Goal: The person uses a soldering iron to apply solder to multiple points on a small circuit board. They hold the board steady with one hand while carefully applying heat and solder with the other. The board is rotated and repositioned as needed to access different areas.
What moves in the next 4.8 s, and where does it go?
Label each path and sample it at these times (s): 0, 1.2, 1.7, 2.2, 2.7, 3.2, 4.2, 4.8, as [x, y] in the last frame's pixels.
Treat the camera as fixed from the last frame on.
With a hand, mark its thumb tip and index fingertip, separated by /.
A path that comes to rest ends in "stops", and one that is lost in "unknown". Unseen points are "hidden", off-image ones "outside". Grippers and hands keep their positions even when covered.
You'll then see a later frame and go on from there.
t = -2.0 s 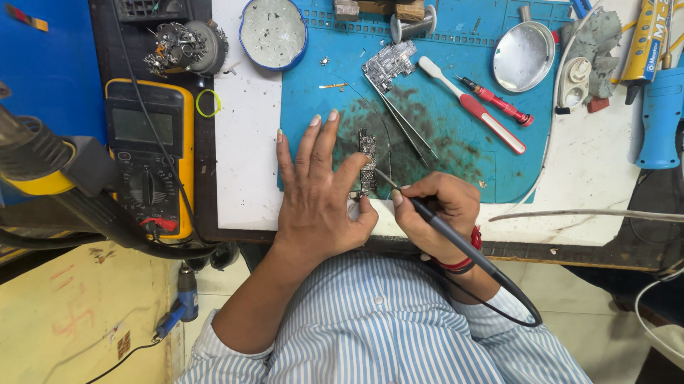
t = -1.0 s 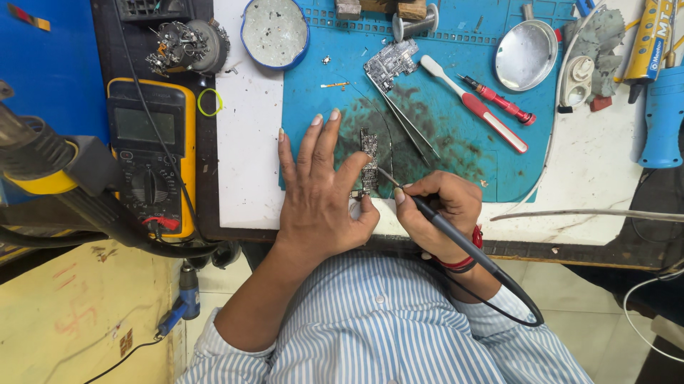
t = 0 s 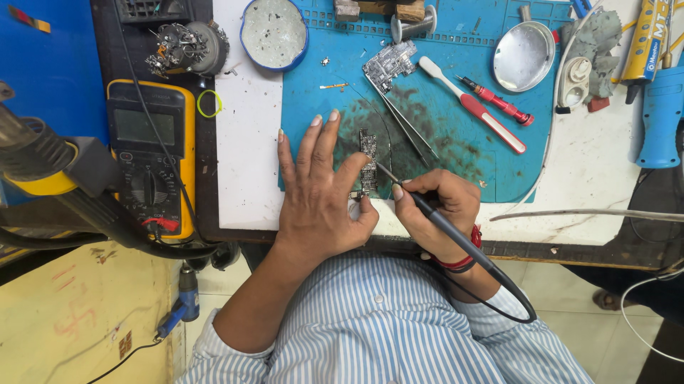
left hand: [365, 201]/[361, 157] [352, 184]/[350, 158] [362, 189]/[361, 181] stops

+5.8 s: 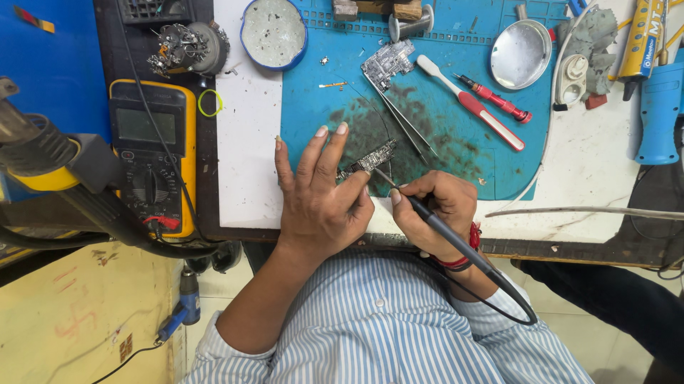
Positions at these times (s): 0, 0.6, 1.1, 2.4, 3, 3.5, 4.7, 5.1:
small narrow circuit board: [369, 160] [369, 161] [369, 161] [370, 162] [370, 162] [370, 161] [359, 146] [361, 151]
dark grey soldering iron: [440, 227] [441, 228] [441, 227] [444, 229] [444, 228] [436, 226] [426, 241] [493, 244]
left hand: [364, 187]/[362, 181] [364, 187]/[362, 181] [365, 187]/[362, 181] [364, 189]/[362, 183] [364, 189]/[362, 182] [365, 189]/[362, 181] [355, 172]/[347, 161] [349, 178]/[347, 155]
right hand: [397, 192]/[409, 192] [397, 192]/[408, 192] [397, 192]/[409, 192] [401, 193]/[411, 194] [400, 193]/[411, 193] [391, 193]/[402, 189] [411, 211]/[406, 197] [438, 194]/[442, 191]

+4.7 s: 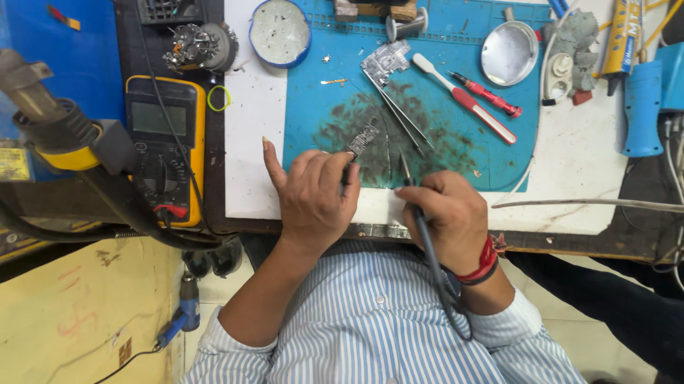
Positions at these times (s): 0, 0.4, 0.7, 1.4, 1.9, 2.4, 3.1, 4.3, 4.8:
small narrow circuit board: [359, 144] [361, 149] [360, 150] [361, 157] [362, 157] [361, 158] [360, 156] [358, 152] [357, 152]
dark grey soldering iron: [424, 235] [490, 237] [452, 216] [438, 215] [436, 216] [434, 215] [431, 215] [429, 208] [428, 207]
left hand: [355, 169]/[347, 158] [350, 176]/[347, 153] [357, 173]/[348, 146] [374, 190]/[351, 155] [375, 191]/[353, 155] [375, 190]/[352, 155] [372, 188]/[349, 153] [369, 184]/[347, 150] [368, 184]/[345, 149]
right hand: [410, 206]/[404, 192] [436, 190]/[440, 188] [410, 188]/[419, 175] [393, 185]/[404, 182] [393, 187]/[403, 183] [391, 186]/[400, 183] [385, 185]/[394, 182] [388, 176]/[397, 174] [388, 172]/[396, 172]

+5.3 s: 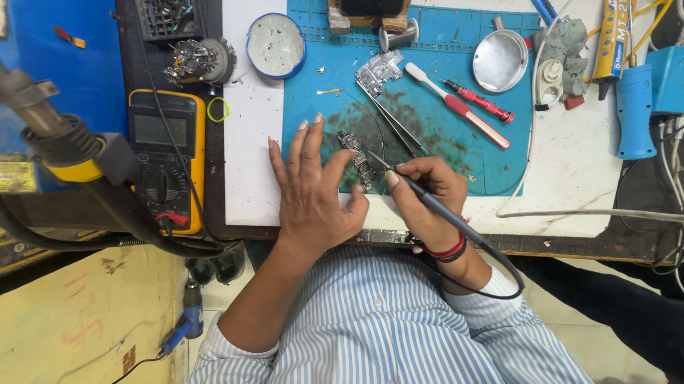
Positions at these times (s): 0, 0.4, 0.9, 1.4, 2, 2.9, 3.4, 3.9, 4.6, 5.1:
dark grey soldering iron: [436, 206] [448, 217] [440, 217] [439, 216] [441, 217] [445, 219] [444, 218] [442, 222] [463, 222] [462, 221]
left hand: [361, 189]/[349, 154] [360, 193]/[358, 155] [364, 194]/[355, 177] unknown
right hand: [394, 175]/[402, 170] [403, 191]/[411, 186] [394, 192]/[402, 187] [395, 192]/[403, 187] [395, 194]/[404, 190] [395, 195]/[404, 191] [395, 195]/[405, 193] [399, 195]/[410, 184] [403, 186]/[410, 187] [403, 185]/[408, 186]

